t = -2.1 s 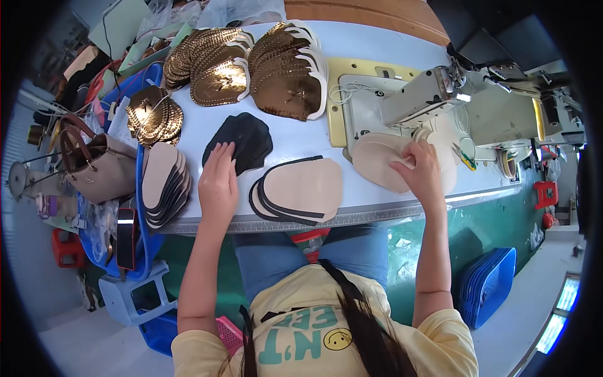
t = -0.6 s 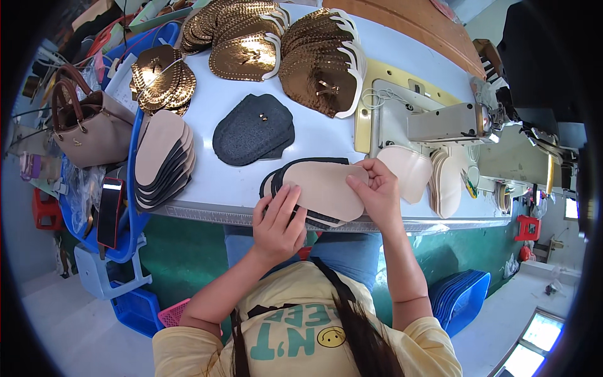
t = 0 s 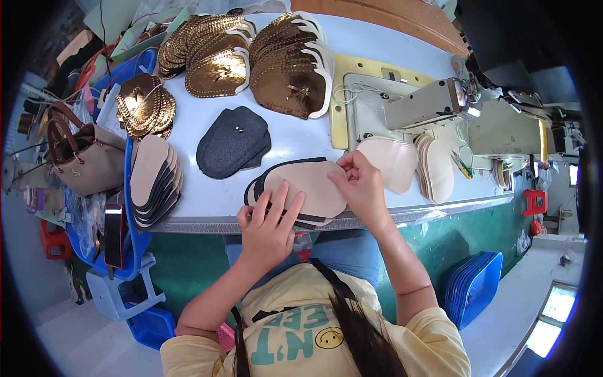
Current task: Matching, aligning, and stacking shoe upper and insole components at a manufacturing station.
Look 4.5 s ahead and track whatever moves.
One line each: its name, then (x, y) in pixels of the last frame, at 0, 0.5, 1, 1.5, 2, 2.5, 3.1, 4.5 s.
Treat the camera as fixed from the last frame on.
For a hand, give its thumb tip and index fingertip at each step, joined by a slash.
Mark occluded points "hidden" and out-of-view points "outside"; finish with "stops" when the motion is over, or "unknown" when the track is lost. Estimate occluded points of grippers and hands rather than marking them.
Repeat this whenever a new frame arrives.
black shoe upper with stud: (232, 140) (232, 140) (232, 134) (301, 184) (289, 161) stops
beige insole: (388, 163) (388, 163) (384, 162) (385, 179) (314, 187) (312, 186) (309, 180) (308, 182)
beige insole: hidden hidden hidden (387, 158) (387, 158) (387, 158) (387, 158) (377, 184)
left hand: (284, 223)/(297, 195) (295, 199)/(285, 153) (224, 160)/(224, 139) (289, 222)/(293, 196) (289, 227)/(286, 209) (289, 228)/(285, 210) (311, 232)/(298, 193) (242, 170)/(247, 140)
right hand: (329, 177)/(336, 167) (376, 179)/(381, 170) (397, 163)/(405, 149) (408, 174)/(407, 169) (342, 175)/(339, 168) (338, 175)/(337, 167) (334, 178)/(342, 162) (397, 198)/(400, 193)

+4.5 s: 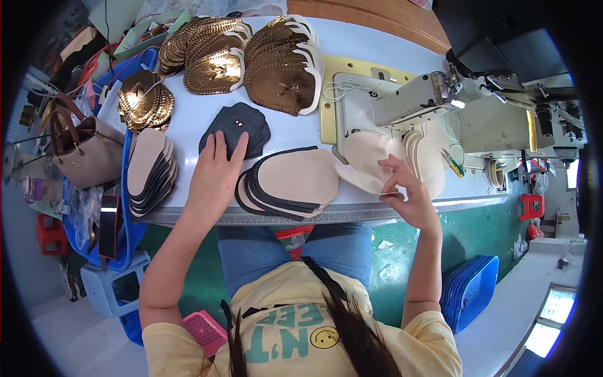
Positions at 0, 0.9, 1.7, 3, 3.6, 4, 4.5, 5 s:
black shoe upper with stud: (235, 132) (234, 122) (280, 156) stops
beige insole: (366, 177) (377, 181) (316, 179) (306, 181) (295, 176) (300, 175) stops
left hand: (235, 164)/(241, 135) (222, 155)/(234, 132) (283, 220)/(283, 199) (286, 223)/(283, 202) (302, 235)/(280, 197) (275, 200)/(268, 179) (232, 168)/(224, 136) (228, 158)/(233, 139)
right hand: (387, 194)/(390, 188) (396, 177)/(394, 172) (342, 168)/(338, 161) (329, 168)/(328, 163) (328, 169)/(332, 162) (357, 181)/(354, 169) (388, 159)/(398, 145) (396, 162)/(398, 158)

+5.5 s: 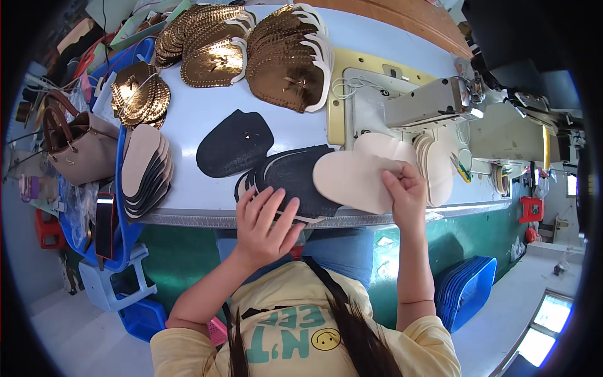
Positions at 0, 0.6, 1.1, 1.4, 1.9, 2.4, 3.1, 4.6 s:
black shoe upper with stud: (292, 180) (286, 158) (286, 158) (286, 158) (286, 158) hidden hidden hidden
black shoe upper with stud: (235, 143) (235, 143) (235, 143) (235, 143) (237, 138) (300, 176) (283, 158) (276, 156)
beige insole: (356, 181) (317, 187) (313, 183) (307, 181) (309, 180) hidden hidden hidden
beige insole: (384, 149) (384, 149) (384, 149) (384, 149) (384, 163) (387, 157) (308, 179) (308, 173)
left hand: (299, 223)/(296, 201) (291, 225)/(288, 206) (299, 225)/(289, 201) (297, 225)/(291, 187) (212, 168)/(225, 141) (292, 217)/(295, 187) (293, 222)/(290, 202) (301, 228)/(288, 183)
right hand: (384, 171)/(382, 163) (342, 175)/(341, 166) (338, 177)/(345, 162) (349, 191)/(349, 178) (395, 159)/(398, 144) (404, 168)/(410, 163) (340, 171)/(342, 164) (297, 217)/(306, 154)

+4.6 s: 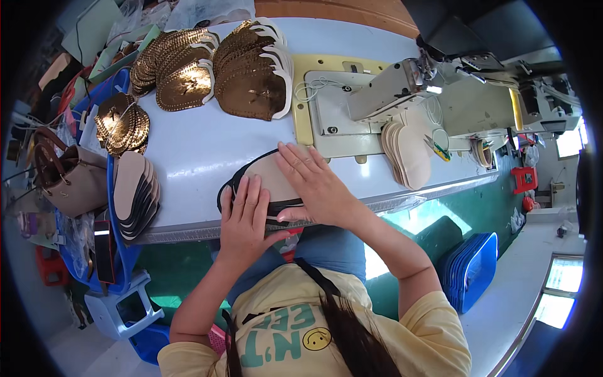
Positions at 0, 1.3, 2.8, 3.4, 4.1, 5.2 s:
bundle of gold uppers with black backs: (122, 124) (122, 124) (249, 198) (148, 165) (222, 158) (212, 142)
stack of alternating black uppers and beige insoles: (270, 189) (131, 189) stops
beige insole: (281, 176) (123, 182) stops
bunch of white ties: (311, 90) (311, 90) (311, 90) (311, 90) (316, 78) (455, 121)
white bundle tie: (126, 110) (126, 110) (253, 192) hidden hidden hidden
left hand: (285, 229)/(265, 189) (105, 161)/(102, 156) (223, 192)/(235, 177) (124, 193)/(127, 169) (226, 189)/(235, 151) (226, 159)/(209, 117)
right hand: (278, 219)/(277, 159) (405, 154)/(417, 132) (280, 184)/(280, 174) (336, 229)/(339, 231) (303, 87)/(303, 81) (418, 146)/(425, 134)

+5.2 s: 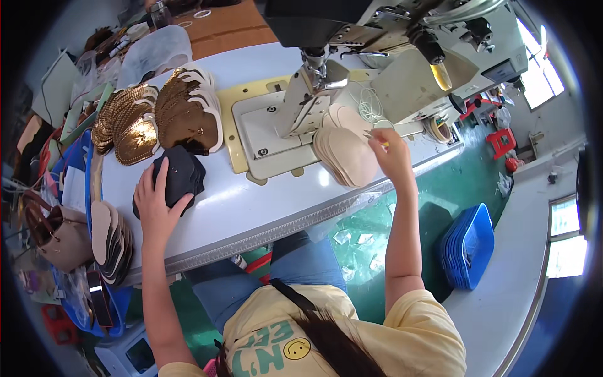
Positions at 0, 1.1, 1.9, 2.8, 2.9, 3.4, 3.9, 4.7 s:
stack of beige insoles: (345, 156) (345, 156) (330, 168) (301, 181) (303, 182) (322, 177) (318, 176) (314, 178)
left hand: (186, 196)/(164, 160) (275, 207)/(263, 181) (325, 168)/(317, 155) (290, 196)/(284, 165) (287, 200)/(286, 178) (307, 187)/(298, 163) (179, 195)/(175, 186) (180, 193)/(162, 171)
right hand: (368, 144)/(373, 130) (353, 133)/(360, 124) (383, 104)/(385, 97) (305, 193)/(315, 151) (307, 196)/(313, 158) (332, 167)/(338, 149) (327, 164)/(324, 148) (336, 186)/(342, 178)

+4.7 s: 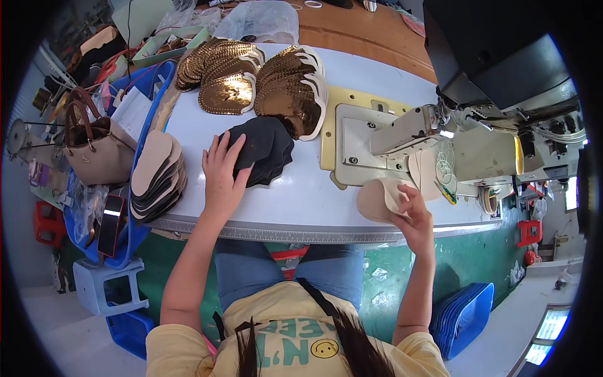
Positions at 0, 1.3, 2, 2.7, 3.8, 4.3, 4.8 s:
black shoe upper with stud: (247, 147) (283, 190) (283, 190) (283, 190) hidden hidden hidden
beige insole: (390, 196) (305, 214) (301, 212) (301, 208) hidden hidden hidden
black shoe upper with stud: hidden (255, 148) (255, 148) (255, 148) (300, 210) (287, 192) (287, 192)
beige insole: hidden (387, 198) (387, 198) (387, 198) (386, 198) (371, 238) (304, 213)
left hand: (248, 164)/(240, 135) (274, 247)/(277, 231) (272, 243)/(275, 229) (249, 177)/(247, 154) (292, 234)/(305, 219) (278, 245)/(279, 230) (283, 246)/(281, 232)
right hand: (393, 214)/(401, 209) (332, 206)/(331, 196) (326, 212)/(331, 199) (392, 193)/(397, 178) (396, 201)/(406, 200) (377, 222)/(373, 216) (332, 200)/(330, 192)

